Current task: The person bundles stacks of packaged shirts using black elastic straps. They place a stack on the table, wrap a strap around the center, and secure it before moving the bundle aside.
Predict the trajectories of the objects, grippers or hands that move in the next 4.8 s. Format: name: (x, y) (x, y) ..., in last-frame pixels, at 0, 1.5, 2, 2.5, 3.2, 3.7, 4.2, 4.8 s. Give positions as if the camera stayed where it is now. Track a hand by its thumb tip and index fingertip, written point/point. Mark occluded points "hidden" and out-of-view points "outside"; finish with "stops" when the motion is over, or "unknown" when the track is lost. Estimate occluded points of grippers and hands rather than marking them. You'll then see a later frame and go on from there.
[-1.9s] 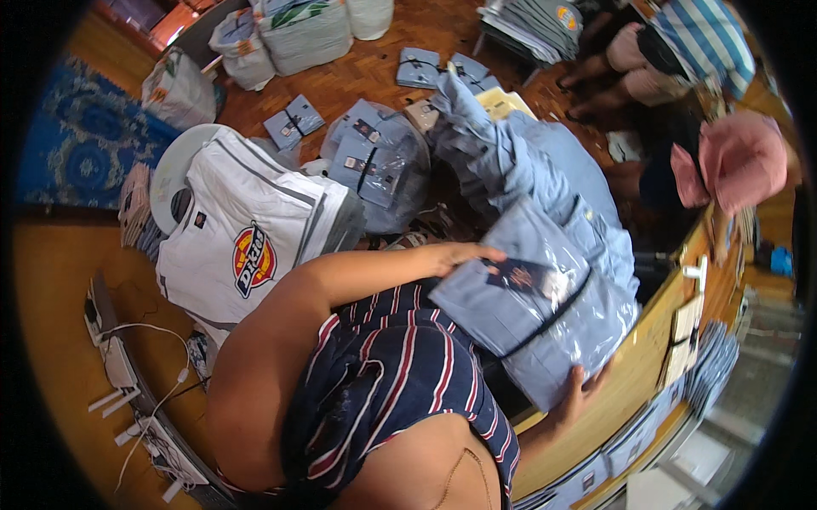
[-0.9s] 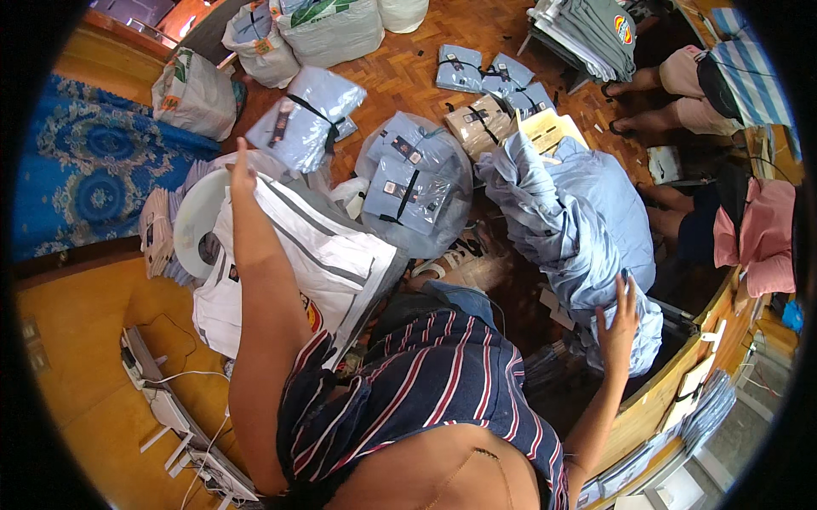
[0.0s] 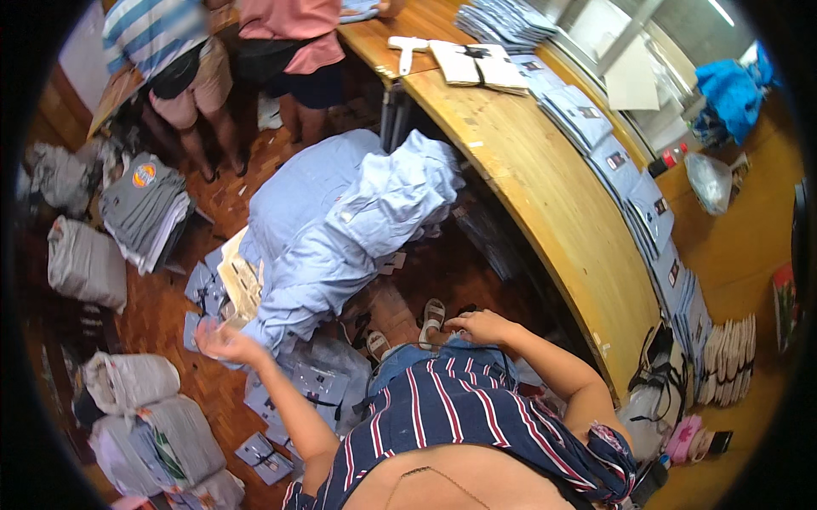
strapped bundle of cream shirts: (479, 66) (505, 70) (565, 142) (681, 223) (765, 340) (753, 341) (751, 274) (751, 274)
stack of packaged blue shirts: (536, 74) (536, 74) (542, 78) (480, 54) (545, 166) (562, 188) (555, 202) (607, 230)
black elastic strap: hidden hidden hidden hidden (645, 342) (645, 342) (645, 342) (644, 314)
left hand: (217, 325)/(197, 329) (498, 67)/(490, 44) (532, 108)/(541, 99) (469, 85)/(467, 73) (523, 226)/(524, 204) (545, 255)/(550, 235) (529, 185)/(530, 164) (578, 222)/(600, 201)
right hand: (462, 340)/(447, 324) (486, 100)/(490, 102) (546, 200)/(548, 201) (648, 282)/(655, 294) (772, 354)/(767, 360) (749, 338)/(754, 342) (582, 250)/(590, 232) (613, 275)/(608, 283)

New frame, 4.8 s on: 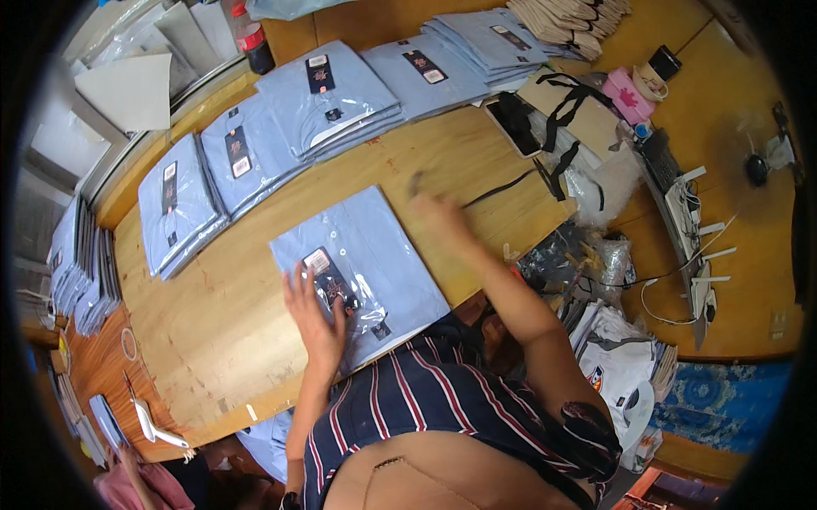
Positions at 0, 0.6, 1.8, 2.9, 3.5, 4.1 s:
stack of packaged blue shirts: (360, 274) (332, 309) stops
black elastic strap: (492, 194) (319, 319) (411, 251) (319, 315) (309, 344) (305, 313)
left hand: (340, 298)/(311, 268) (386, 324)/(374, 291) (260, 358)/(266, 338) (388, 285)/(395, 279) (379, 278)/(373, 278) (366, 286)/(354, 286)
right hand: (414, 210)/(421, 211) (402, 293)/(399, 288) (458, 224)/(460, 227) (389, 260)/(382, 258) (358, 259)/(351, 261) (394, 243)/(391, 244)

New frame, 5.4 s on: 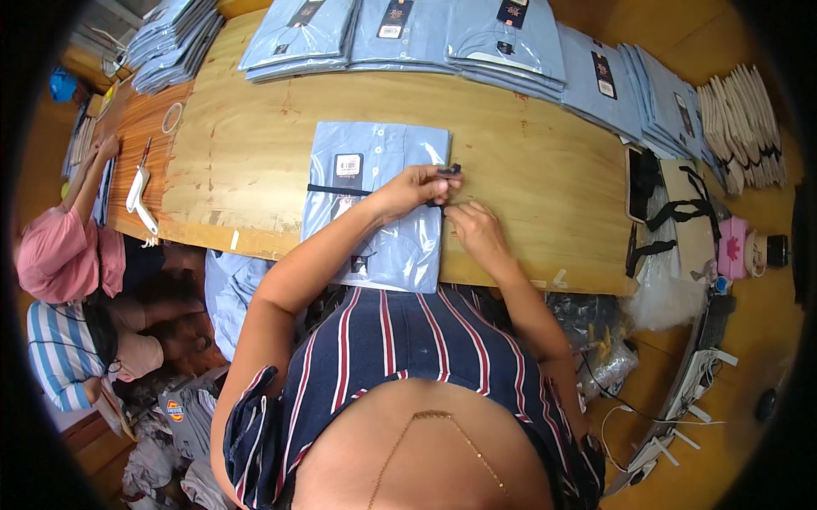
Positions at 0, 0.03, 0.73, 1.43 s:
black elastic strap: (351, 191) (352, 191) (373, 193) (377, 191)
left hand: (445, 186)/(456, 181) (448, 191)/(457, 181) (449, 204)/(450, 196) (443, 206)/(445, 203)
right hand: (458, 220)/(454, 210) (460, 219)/(458, 211) (474, 192)/(472, 189) (467, 187)/(465, 150)

